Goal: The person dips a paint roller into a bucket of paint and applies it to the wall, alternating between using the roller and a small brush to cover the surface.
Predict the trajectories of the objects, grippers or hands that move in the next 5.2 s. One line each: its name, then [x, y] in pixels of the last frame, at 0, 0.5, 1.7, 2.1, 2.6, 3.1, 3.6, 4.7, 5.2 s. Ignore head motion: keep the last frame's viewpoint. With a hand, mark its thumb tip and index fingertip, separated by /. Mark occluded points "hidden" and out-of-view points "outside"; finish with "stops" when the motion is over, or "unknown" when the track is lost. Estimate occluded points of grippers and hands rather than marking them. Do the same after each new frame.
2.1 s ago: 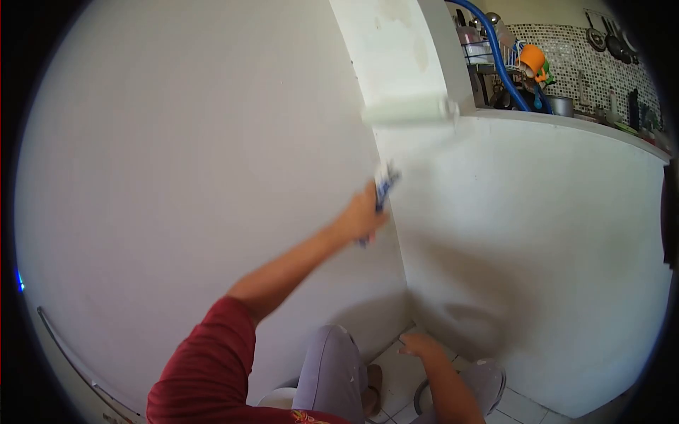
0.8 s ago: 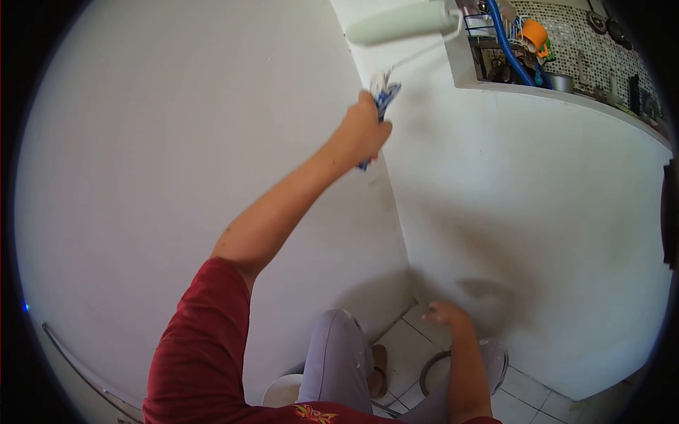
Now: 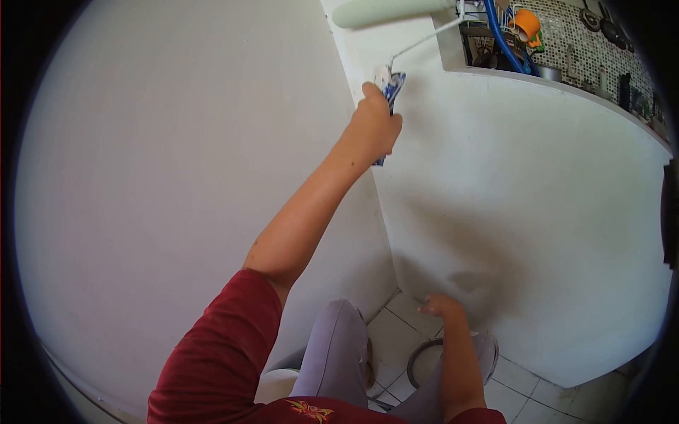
paint roller with blue handle: [390, 10] [422, 120] [432, 165] stops
left hand: [392, 116]/[375, 107] [421, 227]/[406, 211] [438, 252]/[429, 242] [443, 255]/[436, 248] stops
right hand: [417, 312]/[427, 299] [414, 312]/[424, 300] [372, 323]/[373, 310] [373, 319]/[378, 314] stops

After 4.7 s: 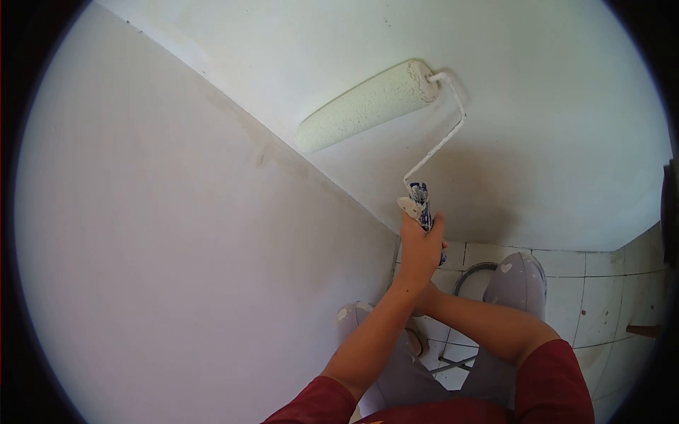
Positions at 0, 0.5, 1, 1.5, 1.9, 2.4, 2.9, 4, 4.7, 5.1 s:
paint roller with blue handle: [368, 104] [368, 104] [368, 103] [368, 103] [368, 102] [367, 103] [371, 103] [382, 104] [247, 6] [123, 2]
left hand: [441, 213]/[428, 211] [440, 213]/[427, 209] [441, 213]/[428, 211] [442, 213]/[429, 211] [443, 213]/[429, 212] [442, 214]/[429, 212] [445, 216]/[431, 212] [432, 218]/[416, 201] [340, 163]/[321, 145] [212, 98]/[277, 165]
right hand: [396, 303]/[398, 295] [396, 304]/[398, 296] [401, 304]/[402, 298] [406, 302]/[401, 295] [401, 300]/[398, 295] [404, 302]/[402, 297] [413, 309]/[409, 302] [453, 265]/[456, 246] [482, 279]/[492, 281] [473, 284]/[484, 279]

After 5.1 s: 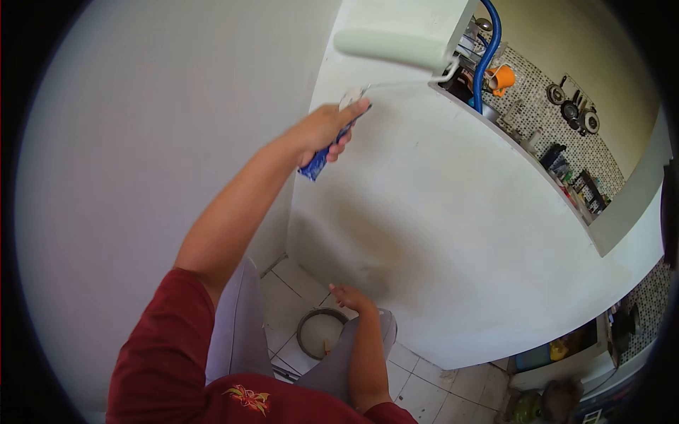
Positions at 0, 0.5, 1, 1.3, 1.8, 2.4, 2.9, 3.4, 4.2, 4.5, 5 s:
paint roller with blue handle: [392, 48] [395, 21] [362, 110] [396, 63] [377, 109] [349, 213] [355, 233] [346, 224] [394, 252] [496, 45] [426, 2]
left hand: [369, 104]/[351, 130] [369, 57]/[337, 81] [330, 162]/[305, 175] [359, 95]/[323, 110] [342, 158]/[317, 171] [312, 281]/[304, 267] [312, 296]/[316, 283] [305, 279]/[312, 281] [272, 246]/[281, 249] [301, 255]/[297, 251] [310, 258]/[306, 254]
right hand: [330, 284]/[335, 294] [323, 293]/[330, 295] [320, 294]/[327, 296] [317, 293]/[327, 289] [314, 297]/[322, 288] [291, 282]/[292, 269] [297, 284]/[300, 267] [304, 281]/[303, 255] [326, 277]/[339, 278] [431, 135]/[430, 144] [395, 60]/[406, 74]

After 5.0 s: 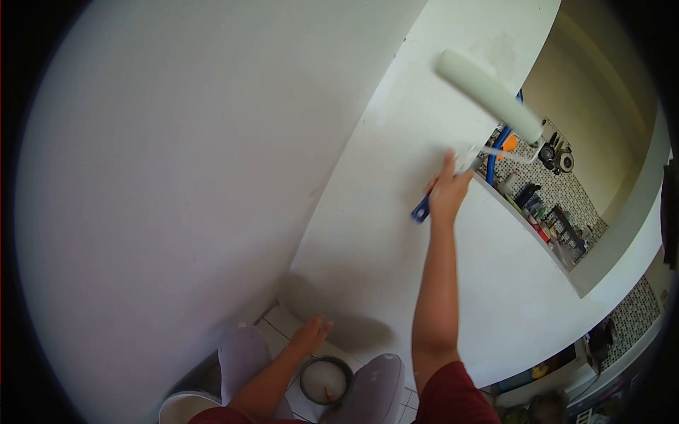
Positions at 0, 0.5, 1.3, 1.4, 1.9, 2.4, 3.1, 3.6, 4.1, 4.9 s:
paint roller with blue handle: [489, 95] [509, 46] [491, 38] [499, 31] [413, 175] [440, 343] [442, 401] [499, 366] [540, 351] [537, 355]
left hand: [330, 325]/[320, 318] [329, 324]/[319, 325] [331, 323]/[321, 316] [332, 323]/[322, 315] [322, 334]/[311, 327] [319, 359]/[313, 351] [311, 362]/[304, 353] [326, 367]/[323, 359] [322, 366]/[320, 358] [323, 371]/[323, 362]
right hand: [451, 151]/[453, 163] [497, 86]/[487, 96] [473, 77]/[467, 93] [477, 58]/[471, 73] [389, 230]/[388, 240] [426, 387]/[423, 392] [420, 413]/[422, 418] [484, 395]/[480, 389] [510, 362]/[520, 366] [505, 373]/[515, 372]

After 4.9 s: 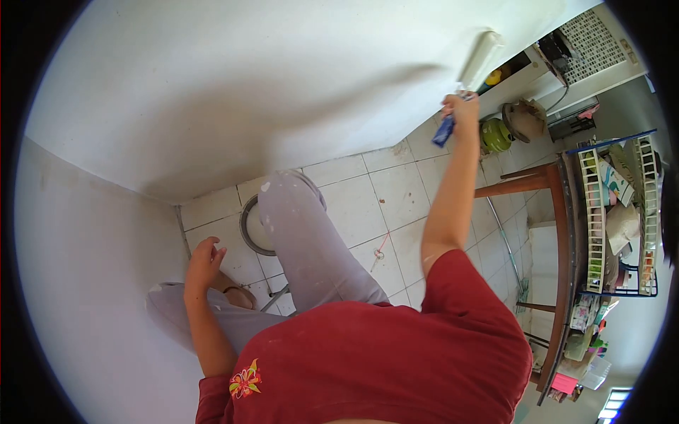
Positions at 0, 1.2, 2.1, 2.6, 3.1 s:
paint roller with blue handle: [481, 61] [470, 71] [471, 84] [360, 99] [354, 109]
right hand: [445, 98]/[461, 92] [434, 101]/[447, 96] [439, 114]/[447, 111] [335, 167]/[347, 151] [344, 179]/[353, 164]

